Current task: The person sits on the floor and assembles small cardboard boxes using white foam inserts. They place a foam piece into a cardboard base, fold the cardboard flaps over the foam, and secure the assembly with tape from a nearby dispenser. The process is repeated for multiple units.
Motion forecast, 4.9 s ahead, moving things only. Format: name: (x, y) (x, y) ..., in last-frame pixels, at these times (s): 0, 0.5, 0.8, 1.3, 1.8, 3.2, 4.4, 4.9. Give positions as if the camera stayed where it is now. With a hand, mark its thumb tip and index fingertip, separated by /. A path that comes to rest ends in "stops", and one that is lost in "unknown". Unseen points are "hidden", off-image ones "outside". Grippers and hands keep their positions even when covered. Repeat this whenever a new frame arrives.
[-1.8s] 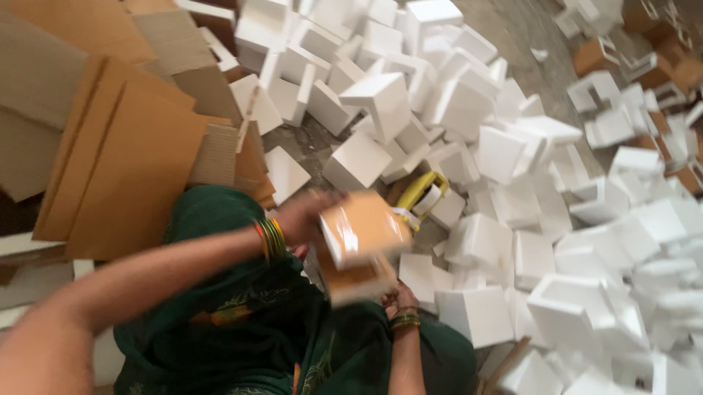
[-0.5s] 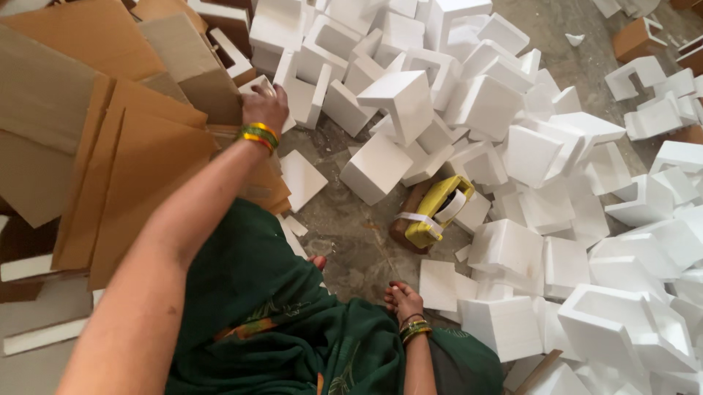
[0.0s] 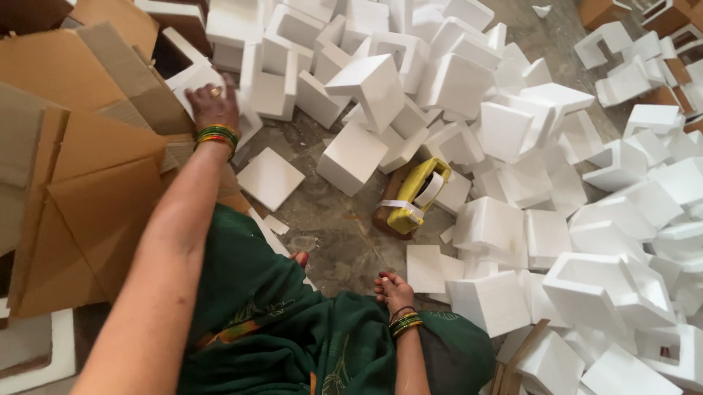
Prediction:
white U-shaped foam insert: (214, 101) (331, 222) (381, 261) (378, 264) (354, 270) (358, 257) stops
short orange-brown cardboard strip: hidden hidden hidden (79, 183) (374, 231) (355, 256) stops
left hand: (228, 112)/(229, 77) (339, 201)/(359, 189) (205, 181)/(162, 156) (84, 217)/(68, 198) (311, 206)/(308, 197) (345, 246)/(337, 231) (340, 231)/(353, 218) (349, 242)/(360, 227)
right hand: (384, 277)/(381, 274) (378, 259)/(401, 232) (394, 269)/(426, 245) (394, 284)/(418, 271) (382, 270)/(394, 253) (356, 267)/(362, 275) (370, 263)/(381, 271) (335, 287)/(342, 277)

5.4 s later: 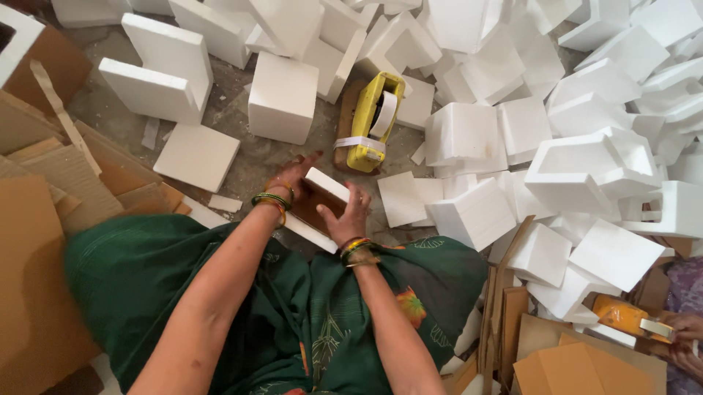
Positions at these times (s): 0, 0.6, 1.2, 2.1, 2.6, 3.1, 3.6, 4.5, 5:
white U-shaped foam insert: (320, 207) (319, 213) (329, 205) (329, 223) (329, 217) (321, 234) stops
short orange-brown cardboard strip: (316, 206) (317, 212) (334, 212) (332, 228) (332, 225) (327, 225) (321, 225) stops
long tan cardboard piece with serrated end: hidden hidden hidden hidden hidden (535, 340) (567, 388) (450, 338) (404, 306)
creased orange-brown cardboard sheet: hidden hidden hidden hidden hidden (497, 245) (478, 271) stops
left hand: (306, 190)/(320, 153) (324, 190)/(318, 144) (337, 197)/(327, 161) (346, 220)/(349, 189) (337, 217)/(348, 191) (356, 227)/(364, 188) (440, 299)/(455, 252) (413, 320)/(411, 320) (409, 316)/(411, 302)
right hand: (325, 205)/(355, 182) (339, 198)/(347, 184) (306, 240)/(310, 228) (410, 259)/(414, 245) (483, 338)/(487, 334) (573, 319)/(571, 298) outside (541, 288)/(539, 268) (436, 309)/(449, 307)

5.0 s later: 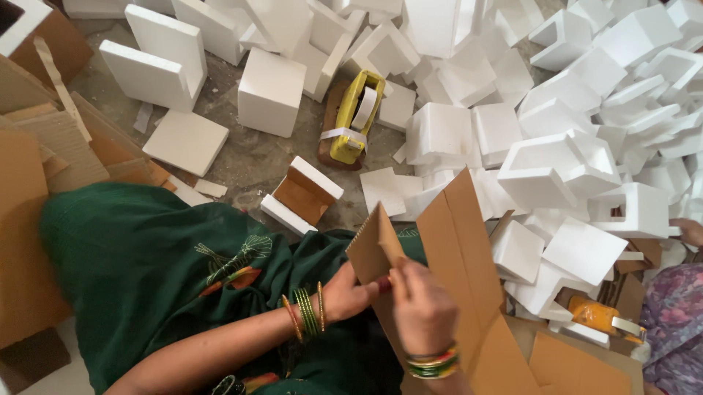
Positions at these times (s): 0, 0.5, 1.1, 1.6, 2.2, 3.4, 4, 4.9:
white U-shaped foam insert: (301, 195) (301, 195) (301, 195) (337, 212) (333, 201) (299, 191) (295, 200) (316, 186)
short orange-brown cardboard strip: (302, 195) (302, 195) (302, 195) (361, 197) (361, 191) (301, 196) (296, 203) (315, 184)
long tan cardboard piece with serrated end: (379, 269) (357, 316) (268, 140) (177, 176) (276, 190) (313, 218) (336, 199) (314, 191)
narrow tan cardboard offcut: hidden (506, 309) (488, 318) stops
left hand: (384, 281)/(387, 270) (323, 305)/(330, 297) (198, 168)/(191, 150) (138, 198)/(128, 190) (269, 210)/(252, 207) (285, 185)/(261, 170) (279, 194)/(254, 174) (318, 195)/(274, 195)
right hand: (407, 267)/(420, 265) (532, 278)/(527, 268) (407, 206)/(412, 192) (331, 217)/(347, 207) (330, 205)/(350, 196) (345, 205)/(338, 204) (350, 204)/(366, 198) (330, 179)/(335, 158)

